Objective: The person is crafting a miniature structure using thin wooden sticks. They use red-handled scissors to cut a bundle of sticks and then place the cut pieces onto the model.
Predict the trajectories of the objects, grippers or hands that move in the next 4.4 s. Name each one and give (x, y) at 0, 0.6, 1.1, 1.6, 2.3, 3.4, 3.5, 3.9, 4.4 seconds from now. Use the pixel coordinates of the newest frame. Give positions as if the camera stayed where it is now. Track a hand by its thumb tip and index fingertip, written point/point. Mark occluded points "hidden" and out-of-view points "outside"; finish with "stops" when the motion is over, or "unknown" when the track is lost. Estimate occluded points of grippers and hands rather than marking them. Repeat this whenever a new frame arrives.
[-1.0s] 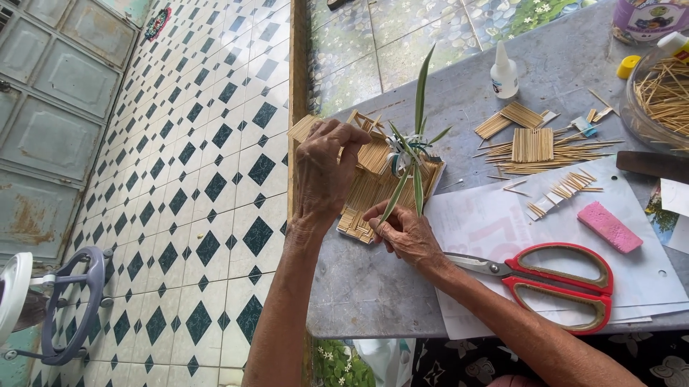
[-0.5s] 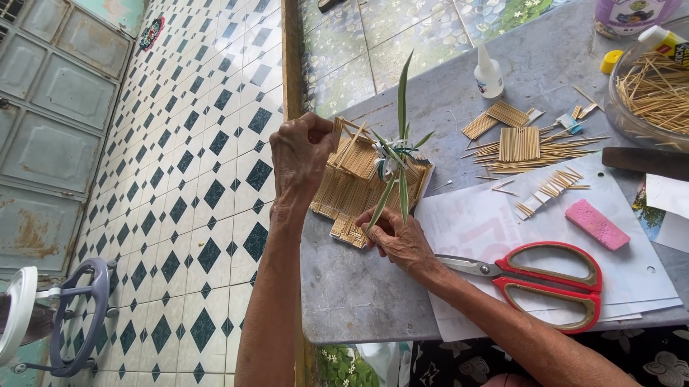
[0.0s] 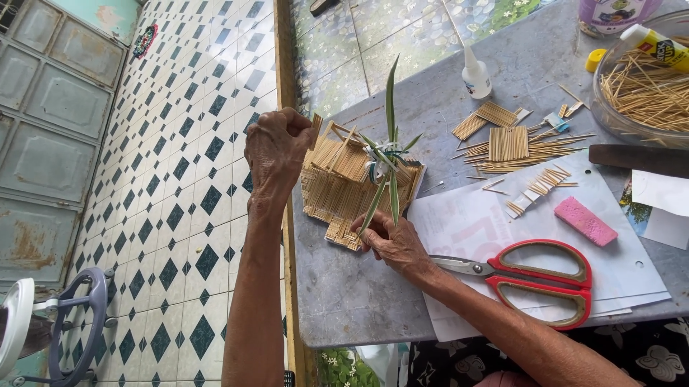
small flat panel of wooden sticks: (315, 130) (359, 188) (357, 173) (344, 165) (344, 157) (411, 276) (473, 185) (553, 110) hidden
left hand: (310, 131)/(313, 128) (356, 189)/(356, 189) (290, 188)/(292, 181) (300, 195)/(306, 189) (303, 195)/(309, 189) (300, 199)/(308, 193) (301, 200)/(305, 194) (297, 202)/(301, 197) (293, 202)/(297, 198)
right hand: (357, 227)/(355, 226) (365, 200)/(359, 198) (364, 184)/(364, 188) (349, 173)/(357, 184) (348, 167)/(352, 169) (421, 271)/(422, 271) (484, 200)/(483, 199) (530, 112)/(537, 110) (528, 199)/(519, 186)

